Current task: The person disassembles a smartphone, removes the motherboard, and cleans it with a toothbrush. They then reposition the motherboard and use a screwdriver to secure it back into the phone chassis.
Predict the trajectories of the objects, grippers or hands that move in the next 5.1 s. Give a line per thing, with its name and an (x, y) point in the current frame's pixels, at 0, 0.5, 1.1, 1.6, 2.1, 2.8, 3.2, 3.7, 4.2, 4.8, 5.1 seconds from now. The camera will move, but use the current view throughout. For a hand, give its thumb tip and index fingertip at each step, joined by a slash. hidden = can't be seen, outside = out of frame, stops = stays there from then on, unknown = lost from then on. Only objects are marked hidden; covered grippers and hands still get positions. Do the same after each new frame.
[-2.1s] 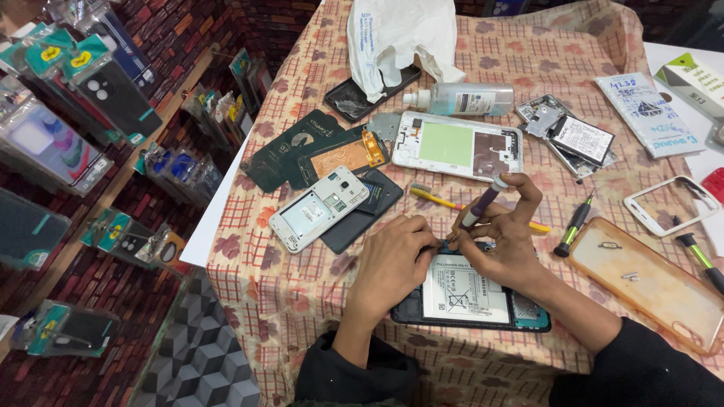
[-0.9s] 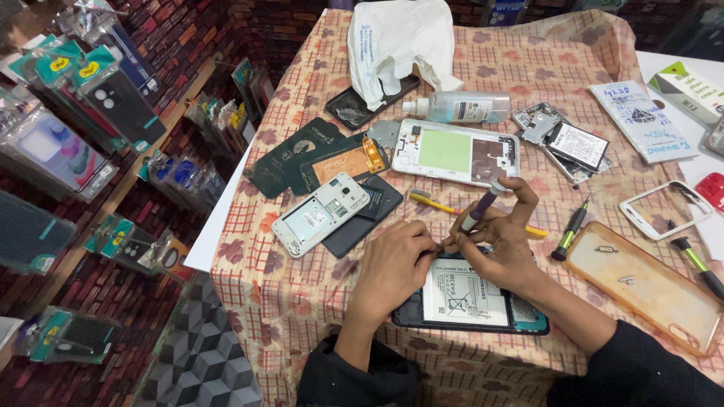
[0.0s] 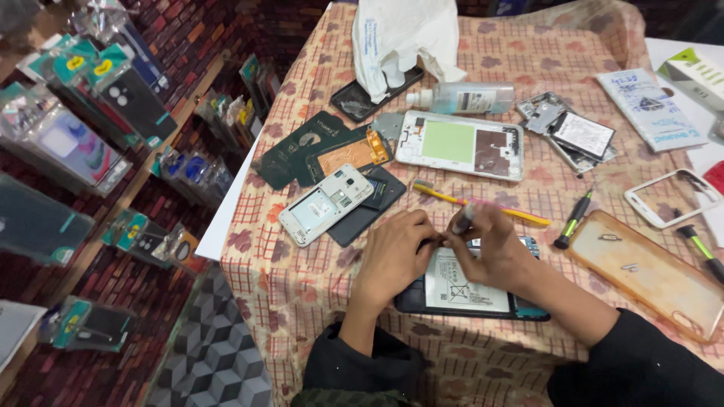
purple precision screwdriver: (465, 219) (476, 195) (522, 159) hidden hidden hidden (537, 194) stops
yellow and pink toothbrush: (477, 207) (477, 207) (477, 207) (465, 203) (480, 173) (472, 224) (493, 222) (490, 226) (489, 217) (482, 219) (482, 219)
blue motherboard: (525, 249) (525, 249) (525, 249) (525, 249) (525, 249) (525, 249) (525, 249) (525, 249) (525, 249) (459, 237) (459, 237)
left hand: (431, 245)/(432, 238) (432, 244)/(438, 230) (492, 285)/(484, 249) (477, 276)/(481, 265) (415, 254)/(407, 226) (406, 236)/(402, 219) (399, 221)/(395, 209) (447, 271)/(430, 229) (425, 238)/(426, 216) (424, 233)/(422, 222) (427, 232)/(428, 219)
right hand: (449, 234)/(484, 197) (466, 213)/(482, 163) (510, 166)/(512, 128) (487, 211)/(484, 194) (495, 188)/(487, 173) (484, 235)/(465, 216) (488, 246)/(494, 228) (500, 274)/(491, 223) (500, 226)/(489, 208) (504, 275)/(495, 226) (510, 279)/(501, 227)

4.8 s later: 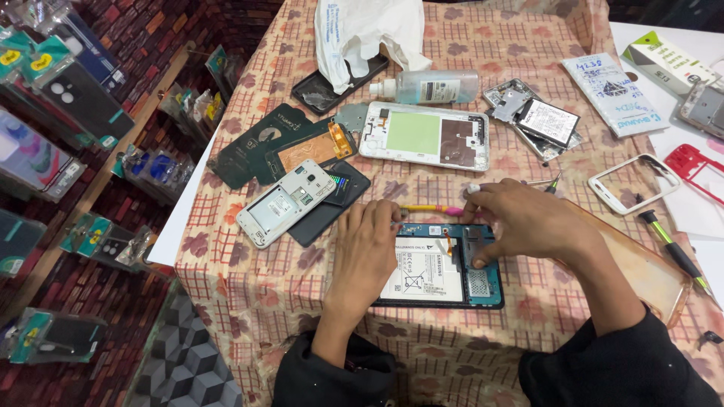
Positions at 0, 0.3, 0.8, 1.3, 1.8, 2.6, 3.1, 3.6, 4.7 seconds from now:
yellow and pink toothbrush: (455, 211) (455, 211) (455, 211) (457, 203) (488, 204) (462, 218) (457, 231) (470, 224) (476, 216)
blue motherboard: (431, 231) (431, 230) (430, 206) (346, 174) (337, 177) (357, 171) (377, 177) (379, 177) (373, 176)
left hand: (396, 227)/(394, 216) (399, 227)/(400, 212) (385, 221)/(389, 203) (346, 203)/(345, 185) (355, 205)/(355, 175) (371, 204)/(375, 173) (386, 207)/(396, 180) (388, 208)/(395, 178) (380, 205)/(388, 178)
right hand: (477, 266)/(468, 217) (483, 270)/(474, 218) (487, 210)/(479, 177) (463, 212)/(458, 198) (497, 209)/(486, 202) (473, 212)/(458, 205) (469, 225)/(460, 219) (480, 212)/(474, 208) (487, 203)/(479, 198)

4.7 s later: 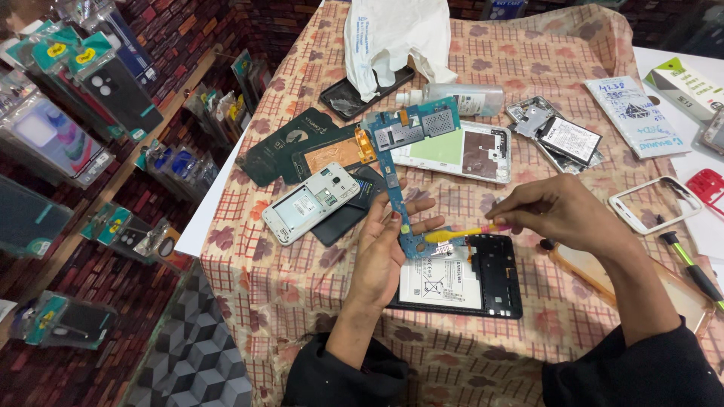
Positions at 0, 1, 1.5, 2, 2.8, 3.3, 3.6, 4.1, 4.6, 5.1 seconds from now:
yellow and pink toothbrush: (491, 228) (512, 234) (504, 229) (504, 227) (513, 231) (485, 239) (471, 235) (475, 214) (471, 221) (469, 227)
blue motherboard: (393, 182) (393, 182) (387, 182) (389, 183) (390, 182) (411, 186) (422, 188) stops
left hand: (397, 211)/(406, 185) (397, 215)/(405, 183) (392, 212)/(400, 182) (394, 212)/(403, 184) (395, 211)/(403, 184) (395, 209)/(414, 194) (371, 206)/(422, 194) (373, 207)/(421, 195) (377, 204)/(424, 194) (380, 205)/(423, 192)
right hand: (503, 216)/(494, 211) (516, 226)/(510, 221) (512, 220)/(503, 213) (515, 217)/(507, 210) (520, 223)/(513, 216) (493, 244)/(479, 236) (477, 237)/(467, 232) (485, 215)/(478, 212) (480, 222)/(475, 220) (480, 230)/(474, 225)

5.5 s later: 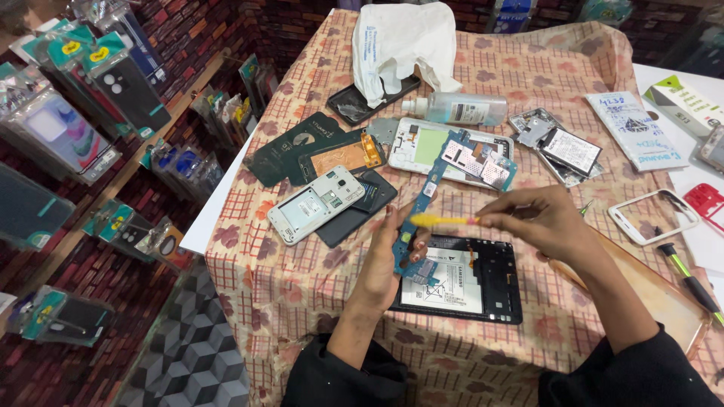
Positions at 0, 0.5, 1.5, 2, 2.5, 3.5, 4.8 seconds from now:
yellow and pink toothbrush: (477, 222) (480, 207) (477, 212) (486, 210) (485, 206) (481, 196) (483, 196)
blue motherboard: (428, 193) (424, 193) (422, 196) (424, 196) (420, 201) (410, 206) (412, 216)
left hand: (391, 208)/(429, 198) (391, 210)/(427, 200) (405, 211)/(428, 218) (405, 215)/(430, 215) (412, 218)/(430, 202) (405, 219)/(411, 190) (411, 223)/(417, 198)
right hand: (488, 220)/(483, 216) (492, 209)/(487, 202) (493, 214)/(493, 211) (496, 213)/(495, 212) (497, 207)/(497, 207) (492, 200)/(498, 197) (490, 200)/(495, 200)

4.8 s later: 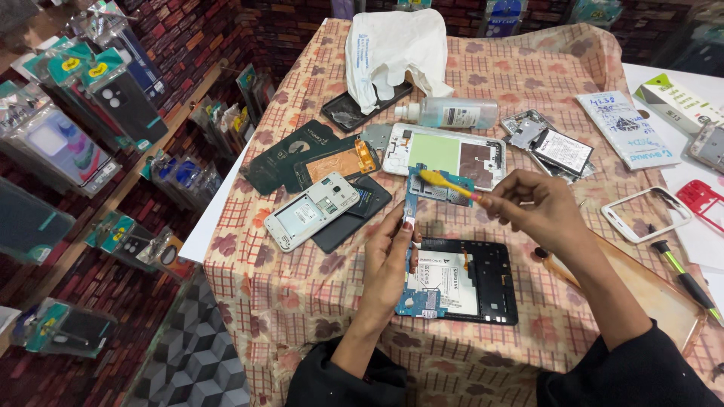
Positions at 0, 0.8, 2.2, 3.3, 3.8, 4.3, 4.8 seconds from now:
yellow and pink toothbrush: (480, 198) (470, 206) (475, 204) (474, 202) (484, 201) (483, 214) (489, 201)
blue motherboard: (409, 220) (408, 232) (400, 237) (394, 234) stops
left hand: (409, 227)/(414, 202) (408, 226)/(412, 207) (402, 225)/(398, 201) (399, 225)/(387, 198) (399, 225)/(385, 197) stops
right hand: (486, 202)/(491, 202) (475, 207)/(469, 204) (482, 206)/(480, 210) (480, 205)/(483, 207) (488, 203)/(484, 205) (488, 216)/(486, 224) (495, 204)/(490, 213)

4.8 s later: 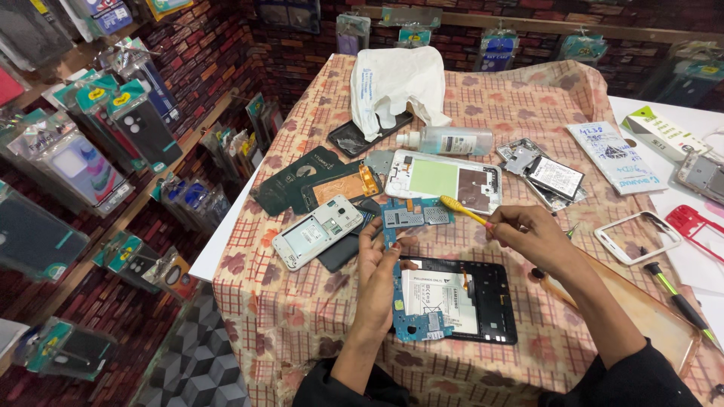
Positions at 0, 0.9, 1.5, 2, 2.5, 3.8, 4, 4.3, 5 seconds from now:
yellow and pink toothbrush: (489, 225) (488, 222) (475, 226) (478, 233) (466, 232) (457, 255) (462, 242) (466, 232) (463, 245)
blue motherboard: (395, 257) (399, 256) (404, 259) (407, 260) (411, 264) (403, 260) stops
left hand: (397, 244)/(385, 218) (401, 247)/(388, 216) (407, 250)/(396, 216) (410, 246)/(399, 215) (415, 252)/(407, 214) (391, 235)/(400, 207) (394, 237)/(400, 209) stops
right hand: (495, 228)/(490, 236) (491, 225)/(484, 231) (477, 232)/(474, 230) (474, 234)/(467, 235) (470, 236)/(456, 230) (467, 258)/(453, 254) (469, 244)/(457, 241) (473, 236)/(463, 236) (469, 251)/(460, 249)

